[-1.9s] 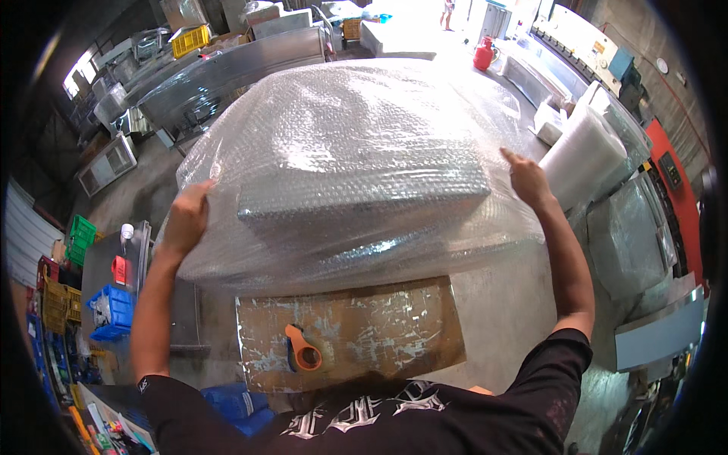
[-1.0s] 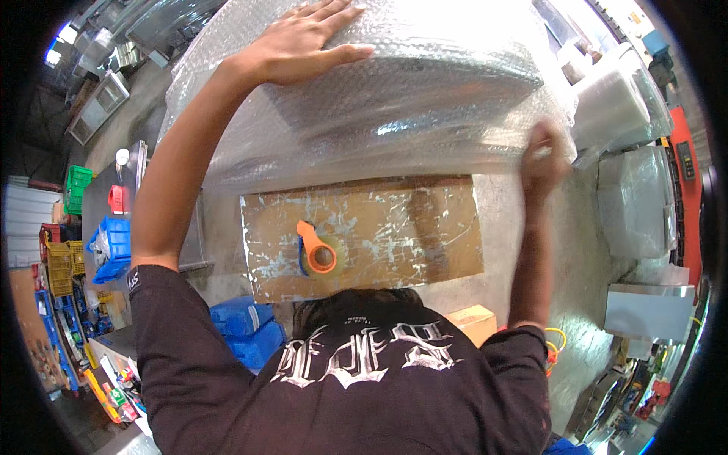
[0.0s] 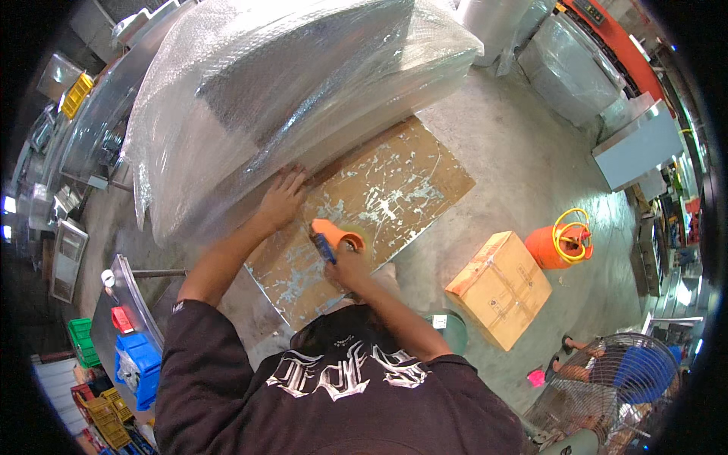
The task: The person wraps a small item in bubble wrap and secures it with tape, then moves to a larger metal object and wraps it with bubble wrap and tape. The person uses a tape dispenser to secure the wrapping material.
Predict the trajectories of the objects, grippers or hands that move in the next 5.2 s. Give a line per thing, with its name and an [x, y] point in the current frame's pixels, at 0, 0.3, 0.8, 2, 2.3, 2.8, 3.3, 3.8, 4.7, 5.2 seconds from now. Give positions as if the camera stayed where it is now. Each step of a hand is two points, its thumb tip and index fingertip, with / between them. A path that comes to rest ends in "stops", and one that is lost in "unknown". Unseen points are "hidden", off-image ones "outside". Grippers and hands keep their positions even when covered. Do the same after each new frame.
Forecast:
blue and orange tape dispenser: [333, 240] [358, 233] [365, 157] [345, 42] [352, 43] [351, 38] [365, 78] [360, 138] [350, 156] [357, 148]
left hand: [300, 204]/[308, 177] [341, 200]/[346, 192] [312, 52]/[315, 63] outside unknown
right hand: [328, 263]/[343, 243] [363, 258]/[369, 229] [371, 193]/[378, 165] [359, 41]/[355, 68] [367, 51]/[359, 74] [370, 45]/[360, 70] [391, 94]/[380, 112] [368, 144]/[366, 154] [353, 163]/[352, 171] [351, 152]/[361, 154]

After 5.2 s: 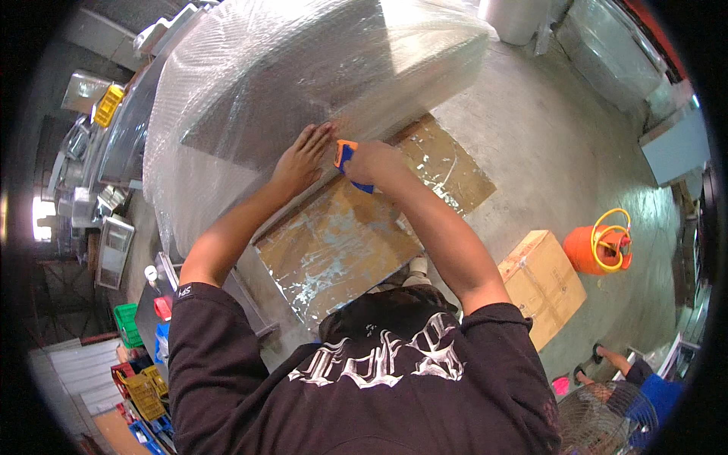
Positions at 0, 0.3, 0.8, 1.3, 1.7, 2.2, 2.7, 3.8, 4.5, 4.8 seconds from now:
blue and orange tape dispenser: [353, 163] [384, 151] [404, 221] [332, 182] [269, 214] [202, 139] [207, 159] [215, 179] [270, 159] [288, 184]
left hand: [321, 171]/[332, 134] [323, 168]/[330, 132] [333, 199]/[335, 166] [188, 175]/[188, 139] [203, 183]/[217, 174] [196, 40]/[199, 35] [198, 85]/[194, 64] [193, 122]/[191, 126] [193, 120]/[185, 118] [274, 189]/[262, 142]
right hand: [349, 166]/[363, 165] [337, 163]/[339, 152] [400, 220]/[415, 223] [334, 213]/[341, 183] [269, 249]/[279, 213] [191, 137]/[214, 148] [198, 147]/[219, 163] [208, 176]/[231, 187] [266, 166]/[283, 170] [273, 175]/[287, 180]

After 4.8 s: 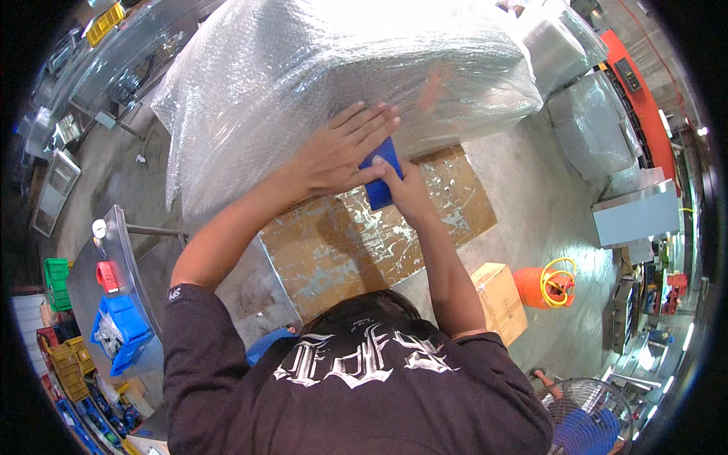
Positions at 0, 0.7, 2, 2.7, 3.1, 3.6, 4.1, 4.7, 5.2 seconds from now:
blue and orange tape dispenser: [380, 173] [392, 252] [518, 91] [533, 113] [538, 129] [536, 131] [493, 128] [487, 116] [490, 120]
left hand: [386, 175]/[395, 123] [352, 191]/[361, 147] outside [472, 61]/[482, 39] [490, 58]/[482, 41] [483, 59]/[493, 45] [484, 62]/[496, 48] [469, 55]/[483, 41] [466, 55]/[489, 47]
right hand: [376, 159]/[370, 167] [394, 241]/[398, 253] [527, 84]/[506, 99] [544, 105]/[525, 119] [551, 127]/[532, 137] [549, 132]/[527, 143] [492, 133]/[479, 140] [487, 116]/[471, 127] [488, 124]/[470, 132]

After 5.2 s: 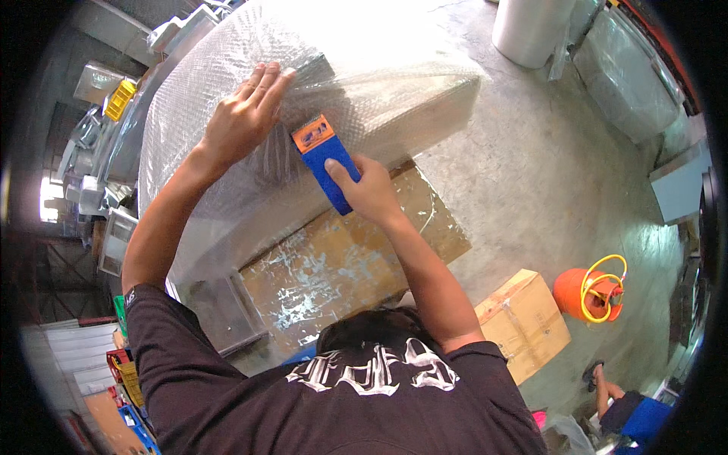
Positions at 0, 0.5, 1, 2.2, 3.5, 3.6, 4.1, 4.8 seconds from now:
blue and orange tape dispenser: [325, 162] [319, 159] [331, 175] [402, 292] [248, 290] stops
large bubble wrap sheet: [290, 108] [290, 108] [290, 108] [290, 108] [290, 108] [290, 108] [253, 157] [238, 158]
left hand: [272, 101]/[286, 73] [265, 110]/[276, 103] [252, 128]/[280, 102] [356, 226]/[353, 199] [121, 262]/[134, 255] [127, 230]/[145, 224] [157, 173]/[167, 175] [164, 164]/[175, 166]
right hand: [330, 164]/[338, 172] [323, 158]/[330, 169] [337, 177]/[342, 186] [398, 293]/[410, 297] [226, 302]/[239, 299] [186, 304]/[201, 298] [168, 270]/[180, 279] [188, 259]/[199, 268]

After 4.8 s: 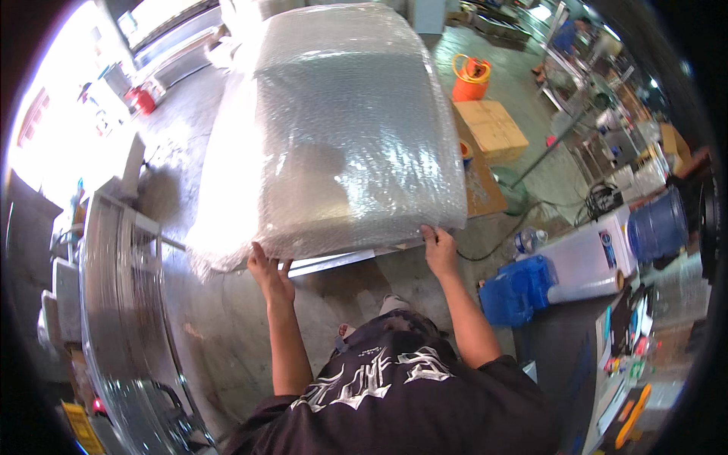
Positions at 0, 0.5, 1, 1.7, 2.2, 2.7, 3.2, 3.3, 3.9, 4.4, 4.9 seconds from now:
blue and orange tape dispenser: [465, 152] [465, 152] [446, 154] [478, 296] [445, 301] [429, 262] [416, 251] [415, 260] [409, 271] [414, 314] [406, 319]
large bubble wrap sheet: [332, 142] [343, 136] [326, 128] [340, 150] stops
left hand: [254, 242]/[263, 245] [281, 263]/[253, 267] [386, 263]/[394, 241] [398, 269]/[406, 253] [428, 265]/[425, 269] [416, 168]/[420, 156] [415, 181]/[423, 160] [412, 236]/[428, 224] [392, 247]/[407, 231] [388, 248]/[398, 234] [405, 286]/[401, 289]
right hand: [422, 226]/[428, 238] [459, 223]/[457, 233] [450, 174]/[456, 158] [459, 322]/[470, 310] [418, 324]/[431, 303] [415, 269]/[417, 262] [406, 256]/[404, 250] [404, 256]/[403, 248] [400, 265]/[401, 274] [402, 309]/[409, 314] [397, 329]/[401, 317]

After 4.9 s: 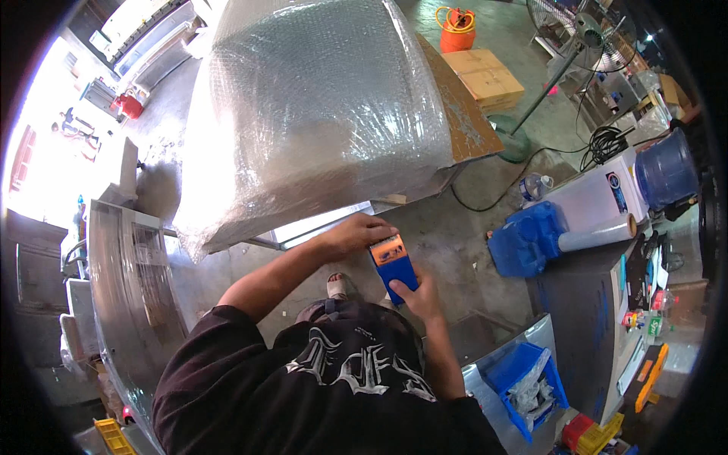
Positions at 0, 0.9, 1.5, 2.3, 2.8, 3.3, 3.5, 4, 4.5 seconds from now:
blue and orange tape dispenser: [394, 267] [357, 212] [352, 228] [368, 285] [294, 222] [298, 224] [306, 236] [323, 249] [335, 264]
large bubble wrap sheet: [313, 114] [313, 114] [313, 114] [313, 114] [287, 125] [293, 136] [294, 133] [288, 122] [288, 122]
left hand: [394, 233]/[392, 238] [332, 135]/[341, 111] [332, 215]/[359, 199] [333, 243]/[339, 222] [248, 209]/[268, 218] [254, 217]/[272, 223] [252, 216]/[269, 223] [303, 242]/[310, 218] [310, 254]/[317, 232]
right hand: [390, 282]/[396, 269] [354, 213]/[353, 219] [349, 222]/[352, 230] [363, 282]/[375, 289] [290, 229]/[301, 232] [294, 219]/[300, 237] [300, 231]/[309, 241] [313, 240]/[323, 246] [332, 268]/[350, 261]

